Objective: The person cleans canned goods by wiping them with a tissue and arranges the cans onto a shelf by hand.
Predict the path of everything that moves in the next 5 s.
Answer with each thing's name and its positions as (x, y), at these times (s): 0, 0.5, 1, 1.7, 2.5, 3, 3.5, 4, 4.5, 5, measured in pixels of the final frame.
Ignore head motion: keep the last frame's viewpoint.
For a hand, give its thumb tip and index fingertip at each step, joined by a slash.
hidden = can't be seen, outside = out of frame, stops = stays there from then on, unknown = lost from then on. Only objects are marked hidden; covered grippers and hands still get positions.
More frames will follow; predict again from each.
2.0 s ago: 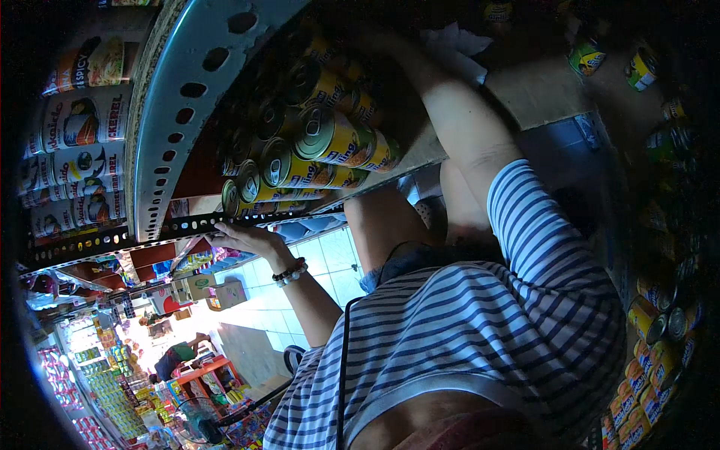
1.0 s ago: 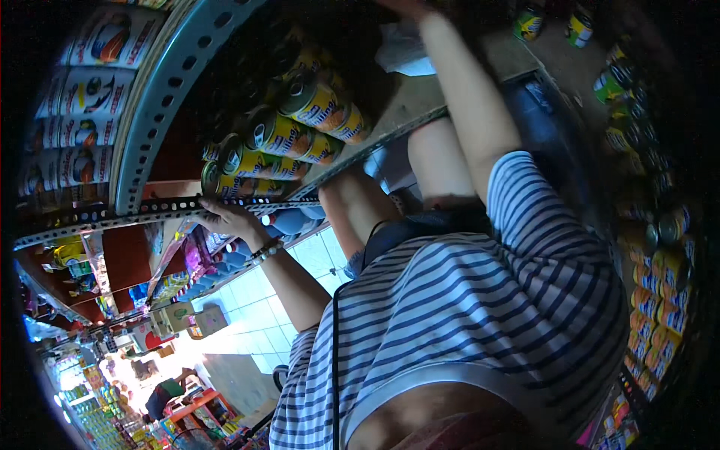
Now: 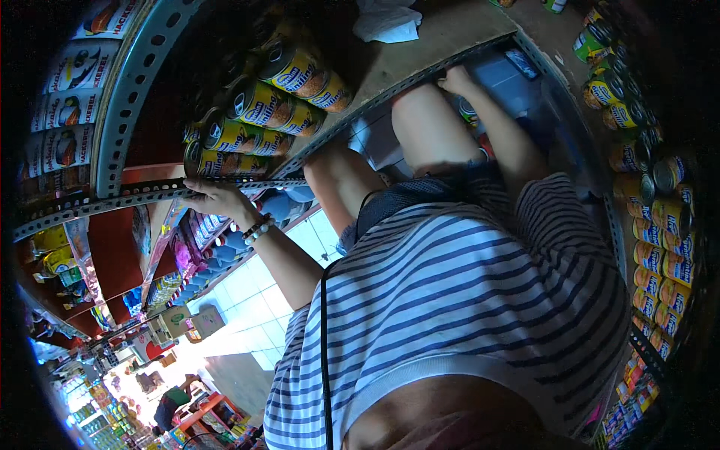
white tissue: (387, 20) (387, 20) (374, 17) (392, 81) (398, 17) (409, 10) stops
yellow and green can: hidden (500, 82) (383, 119) (404, 112) (373, 74) (350, 65) (362, 69) (368, 61) (376, 65) (375, 67)
yellow and green can: hidden hidden hidden hidden hidden hidden hidden (492, 70) (367, 17) (366, 25)
left hand: (185, 181)/(174, 186) (354, 145)/(310, 114) (419, 133)/(392, 96) (433, 120)/(404, 88) (409, 91)/(380, 67) (382, 69)/(350, 56) (389, 73)/(357, 61) (402, 65)/(366, 55) (407, 68)/(367, 51) (403, 64)/(356, 44)
right hand: (432, 83)/(438, 58) (478, 108)/(492, 61) (375, 30)/(382, 11) (404, 118)/(393, 86) (379, 37)/(395, 10) (466, 64)/(475, 53) (461, 63)/(479, 46) (470, 82)/(497, 46) (348, 37)/outside (366, 46)/outside

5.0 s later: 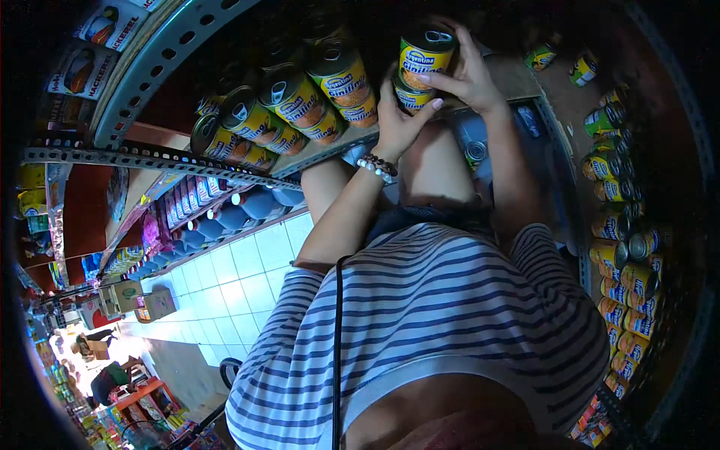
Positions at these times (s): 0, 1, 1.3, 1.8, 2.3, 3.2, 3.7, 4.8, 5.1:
yellow and green can: (413, 94) (407, 96) (414, 87) (404, 90) (405, 88) (409, 84) (388, 37) hidden hidden
yellow and green can: (426, 54) (412, 57) (398, 57) (380, 61) (385, 57) (397, 51) (379, 18) hidden hidden
left hand: (441, 101)/(402, 66) (423, 95)/(397, 67) (414, 98)/(394, 71) (401, 99)/(379, 73) (406, 97)/(386, 73) (371, 192)/(360, 159) (334, 212)/(334, 203) stops
right hand: (421, 74)/(432, 24) (393, 87)/(429, 38) (396, 99)/(423, 63) (408, 113)/(418, 78) (407, 109)/(419, 77) (394, 100)/(433, 58) (378, 42)/(401, 7) (351, 8)/outside (347, 11)/outside

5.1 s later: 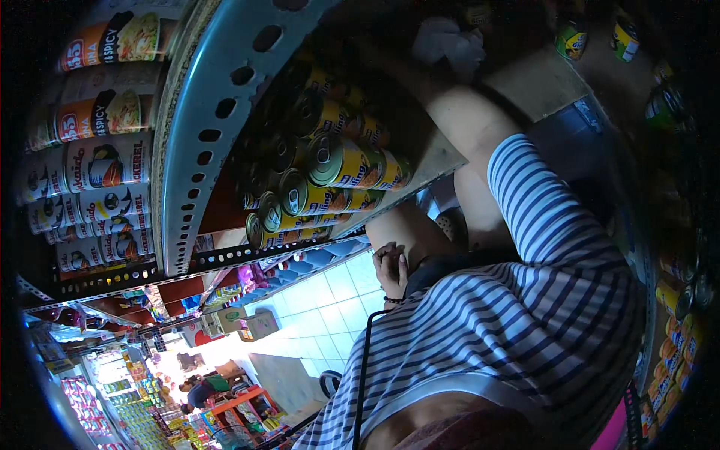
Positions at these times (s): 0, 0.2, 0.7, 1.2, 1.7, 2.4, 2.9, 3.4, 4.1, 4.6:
yellow and green can: hidden hidden hidden hidden hidden hidden hidden (518, 129) (494, 182) (444, 120)
left hand: (401, 255)/(397, 246) (401, 256)/(399, 248) (402, 254)/(400, 246) (401, 252)/(397, 245) (398, 247)/(395, 240) (419, 247)/(423, 238) (381, 287)/(383, 283) (410, 240)/(409, 235) (517, 202)/(494, 144) (477, 121)/(428, 99)
right hand: (352, 49)/(348, 26) (352, 51)/(347, 28) (356, 50)/(348, 30) (374, 57)/(364, 38) (420, 114)/(405, 92) (528, 128)/(535, 112) (462, 112)/(470, 95) (509, 122)/(520, 91) (475, 212)/(502, 162) (418, 63)/(409, 34)

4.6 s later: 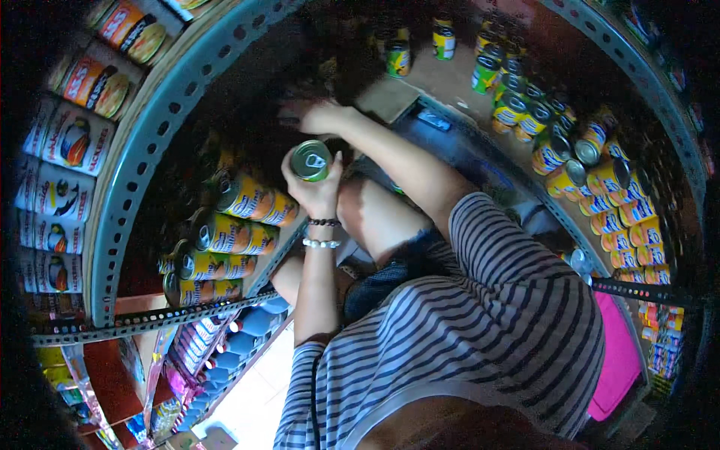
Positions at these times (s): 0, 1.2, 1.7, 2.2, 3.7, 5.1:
white tissue: (296, 109) (290, 155) (275, 176) (308, 161) (360, 116) (360, 116)
yellow and green can: (311, 162) (318, 173) (317, 174) (314, 163) (295, 173) (298, 173)
left hand: (336, 154)/(294, 149) (331, 162)/(307, 152) (344, 161)/(310, 149) (337, 155)/(305, 142) (321, 276)/(309, 262) (328, 279)/(315, 267)
right hand: (283, 123)/(274, 103) (309, 170)/(309, 164) (304, 174)/(299, 168) (324, 139)/(321, 137) (307, 186)/(280, 147) (305, 197)/(290, 130)

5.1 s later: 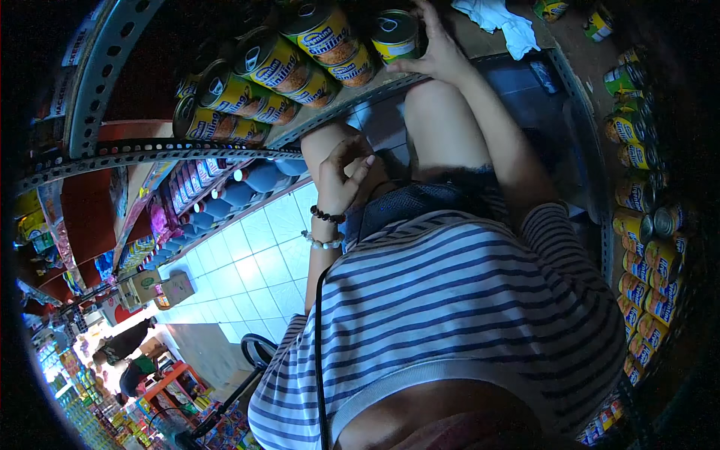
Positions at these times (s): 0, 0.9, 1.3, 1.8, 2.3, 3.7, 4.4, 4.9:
white tissue: (501, 21) (501, 21) hidden hidden hidden (467, 26) (487, 17) (487, 17)
yellow and green can: hidden hidden hidden hidden (564, 190) (409, 77) (429, 59) (381, 5)
left hand: (371, 159)/(363, 139) (376, 162)/(368, 143) (375, 160)/(369, 138) (413, 143)/(413, 116) (478, 174)/(493, 126) (443, 112)/(425, 70) (455, 100)/(403, 44) (399, 130)/(378, 97)
right hand: (396, 63)/outside (403, 62)/(412, 7) (505, 134)/(513, 113) (551, 213)/(563, 206) (541, 203)/(567, 182) (507, 42)/(484, 29) (437, 92)/(432, 25) (379, 20)/outside

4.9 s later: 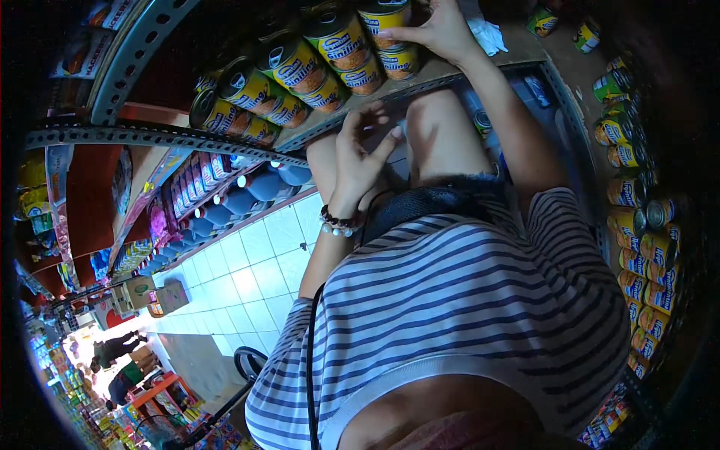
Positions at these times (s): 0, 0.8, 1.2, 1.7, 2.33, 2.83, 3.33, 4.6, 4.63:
yellow and green can: (386, 21) (384, 27) (402, 15) (383, 27) stops
left hand: (400, 136)/(382, 106) (406, 126)/(390, 98) (419, 73)/(404, 42) (397, 15)/outside (377, 21)/outside (381, 21)/outside (378, 19)/outside (388, 14)/outside (390, 13)/outside
right hand: (384, 35)/outside (391, 45)/outside (396, 45)/(391, 24) (380, 60)/(381, 12) (392, 71)/(397, 19) (395, 69)/(400, 18) unknown

